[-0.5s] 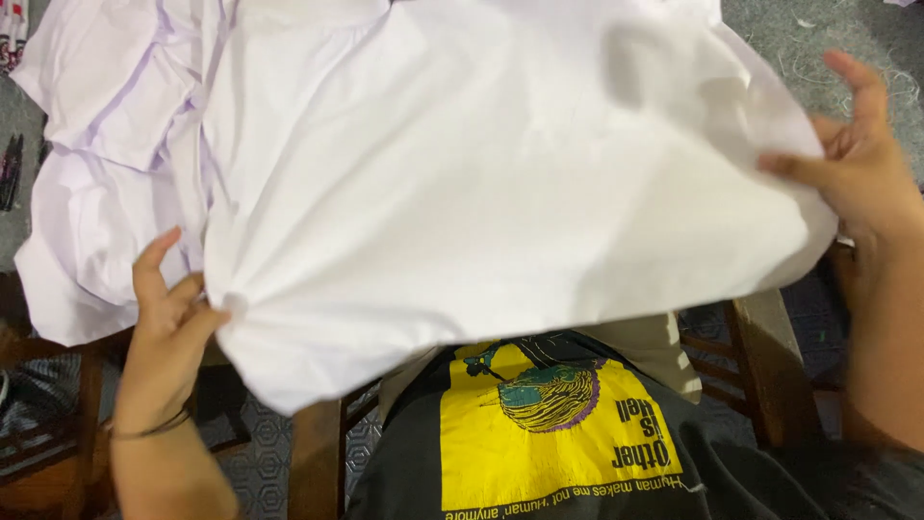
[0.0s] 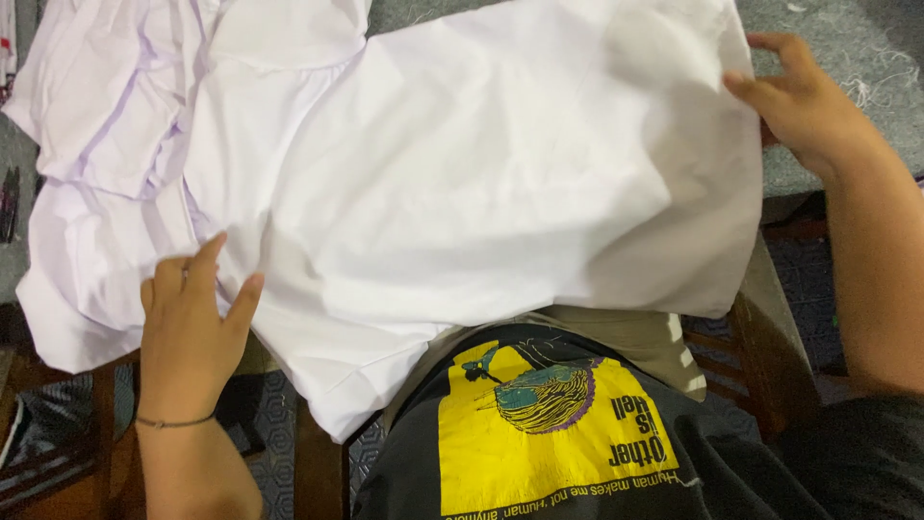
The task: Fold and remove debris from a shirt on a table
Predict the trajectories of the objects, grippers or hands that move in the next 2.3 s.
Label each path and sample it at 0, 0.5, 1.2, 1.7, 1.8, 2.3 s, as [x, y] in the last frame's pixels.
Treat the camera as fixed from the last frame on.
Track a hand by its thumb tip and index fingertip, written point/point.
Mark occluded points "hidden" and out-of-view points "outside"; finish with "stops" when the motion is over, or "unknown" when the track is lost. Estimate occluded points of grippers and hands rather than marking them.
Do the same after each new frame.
white short-sleeved shirt: [469, 181] [484, 201] [484, 184] [481, 193] stops
left hand: [260, 282]/[224, 237] [366, 153]/[368, 121] [460, 81]/[454, 43] [441, 53]/[423, 69] stops
right hand: [728, 79]/[745, 45] outside [754, 21]/outside [750, 35]/[732, 10] [747, 34]/[735, 12] [701, 53]/[711, 48]

